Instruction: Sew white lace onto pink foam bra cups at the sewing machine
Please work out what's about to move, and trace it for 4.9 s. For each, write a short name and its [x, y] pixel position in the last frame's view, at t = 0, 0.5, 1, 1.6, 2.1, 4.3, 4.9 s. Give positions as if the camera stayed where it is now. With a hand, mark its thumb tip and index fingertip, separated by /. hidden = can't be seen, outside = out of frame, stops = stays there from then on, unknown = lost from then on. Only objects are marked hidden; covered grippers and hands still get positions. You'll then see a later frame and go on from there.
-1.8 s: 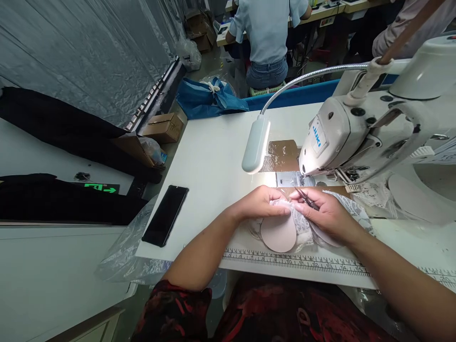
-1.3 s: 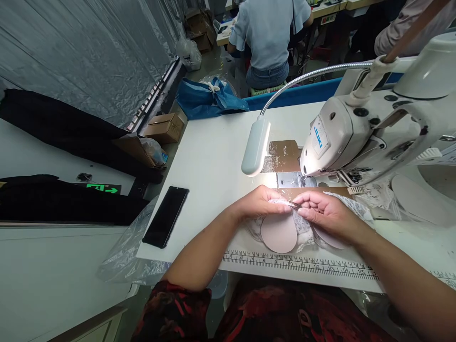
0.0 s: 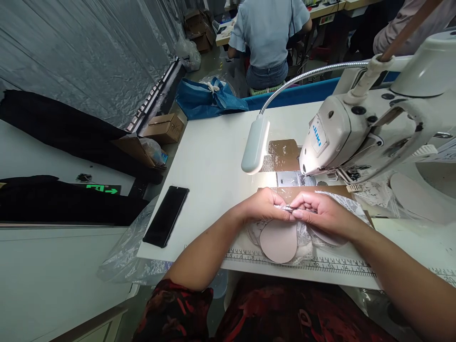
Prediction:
metal thread snips: [289, 209] [293, 209] [335, 202] [323, 218] [297, 216] hidden outside
pink foam cup with lace: [278, 240] [279, 241] [279, 238] [279, 239] [280, 240] [201, 143] [209, 160]
pink foam cup with lace: [328, 233] [327, 232] [324, 216] [320, 220] [322, 209] hidden hidden
left hand: [299, 221]/[275, 215] [300, 223]/[277, 217] [291, 199]/[288, 212] [286, 221]/[287, 204] [290, 217]/[292, 184] [208, 153]/[208, 147] [264, 188]/[262, 164]
right hand: [292, 212]/[290, 213] [291, 210]/[291, 212] [325, 205]/[330, 204] [312, 215]/[307, 201] [300, 219]/[296, 215] [286, 236]/[276, 238] [437, 233]/[426, 229]

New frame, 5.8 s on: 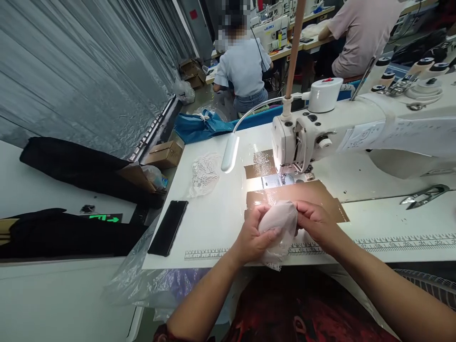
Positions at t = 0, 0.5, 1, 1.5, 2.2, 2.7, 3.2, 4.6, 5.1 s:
pink cup with loose white lace: [279, 231] [263, 232] [259, 230] [328, 240] [258, 287] [291, 233] [290, 259] [274, 243] [279, 251]
pink cup with loose white lace: hidden hidden hidden [285, 221] [219, 209] stops
left hand: [280, 230]/[273, 212] [250, 210]/[254, 224] [239, 215]/[244, 230] [281, 236]/[282, 223] [237, 235]/[241, 214] [253, 229]/[259, 231] [285, 261]/[282, 214] [279, 260]/[282, 223] [271, 269]/[274, 225]
right hand: [287, 212]/[282, 215] [277, 209]/[280, 227] [277, 226]/[270, 208] [345, 223]/[334, 222] [280, 282]/[279, 289] [327, 234]/[331, 232] [291, 259]/[290, 252] [287, 250]/[301, 259] [293, 261]/[297, 266]

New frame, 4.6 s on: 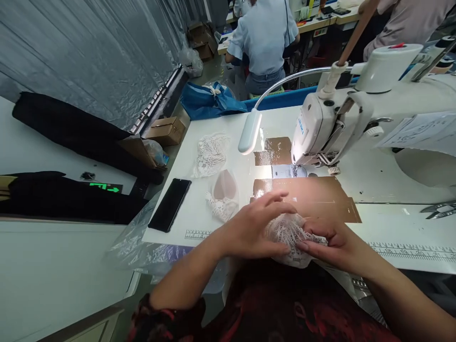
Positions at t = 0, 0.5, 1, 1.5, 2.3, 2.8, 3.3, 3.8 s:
pink cup with loose white lace: [291, 238] [297, 247] [295, 241] [295, 241] [282, 219] [276, 182] [280, 188] [277, 176]
left hand: [290, 255]/[297, 217] [281, 263]/[286, 218] [294, 246]/[285, 235] [295, 227]/[288, 235] [277, 194]/[270, 200] [307, 199]/[297, 195] [294, 186]/[298, 182] [287, 179]/[294, 174]
right hand: [298, 245]/[311, 255] [304, 257]/[305, 261] [299, 227]/[307, 239] [296, 221]/[301, 230] [312, 206]/[308, 206] [309, 187]/[299, 190] [311, 189]/[296, 187] [309, 190]/[294, 185]

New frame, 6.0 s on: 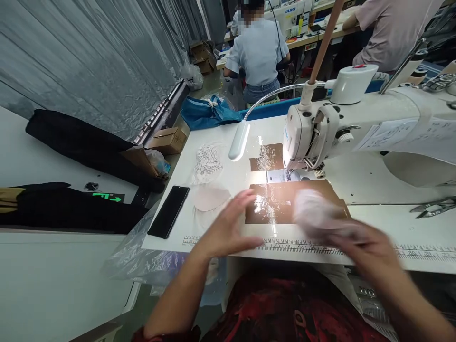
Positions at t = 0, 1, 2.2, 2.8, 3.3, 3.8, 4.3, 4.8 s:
pink cup with loose white lace: hidden [287, 243] [287, 242] [288, 238] [256, 204] [266, 189] [272, 195] [270, 187]
left hand: [259, 238]/[254, 202] [279, 246]/[270, 199] [283, 228]/[283, 226] [287, 218]/[286, 223] [239, 181]/[235, 189] [295, 197]/[287, 202] [288, 189]/[291, 187] [285, 184]/[290, 179]

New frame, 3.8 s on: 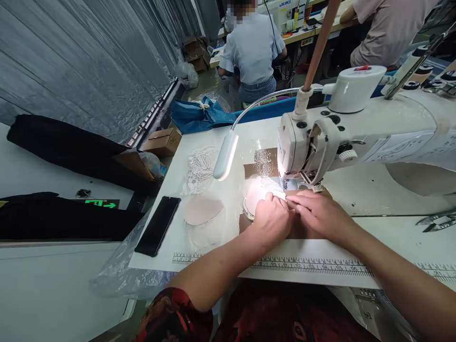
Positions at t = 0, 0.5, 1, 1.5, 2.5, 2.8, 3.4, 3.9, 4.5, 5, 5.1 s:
pink cup with loose white lace: [262, 197] [270, 200] [267, 192] [266, 191] [282, 225] [281, 223] [276, 212] [274, 211] [270, 209] stops
left hand: [292, 210]/[284, 215] [285, 202]/[288, 197] [282, 195]/[287, 189] [276, 192]/[282, 182] [282, 212]/[285, 198] [280, 207]/[284, 193] [275, 204]/[282, 196] [276, 207]/[274, 211] [280, 217]/[292, 212] stops
right hand: [301, 204]/[288, 204] [302, 206]/[288, 199] [304, 203]/[288, 195] [304, 204]/[288, 198] [299, 206]/[288, 200] [301, 205]/[289, 198] [305, 202]/[292, 198] [304, 207]/[290, 207] [309, 218]/[298, 222] stops

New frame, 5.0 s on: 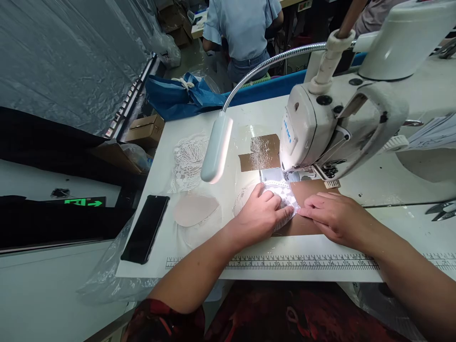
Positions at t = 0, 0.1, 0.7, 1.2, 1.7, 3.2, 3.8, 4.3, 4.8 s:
pink cup with loose white lace: [271, 203] [270, 203] [271, 204] [270, 204] [267, 195] [256, 176] [257, 176] [257, 176] [271, 205]
left hand: [281, 215]/[292, 209] [281, 215]/[293, 208] [281, 217]/[294, 201] [277, 213]/[289, 194] [273, 203]/[287, 189] [269, 183]/[283, 176] [269, 184]/[282, 176] [269, 184]/[281, 175] [282, 197]/[278, 188]
right hand: [313, 212]/[301, 217] [315, 211]/[302, 215] [312, 210]/[297, 210] [308, 208]/[303, 213] [305, 202]/[294, 202] [306, 193]/[287, 186] [305, 192]/[287, 185] [305, 192]/[287, 186] [305, 196]/[290, 193]

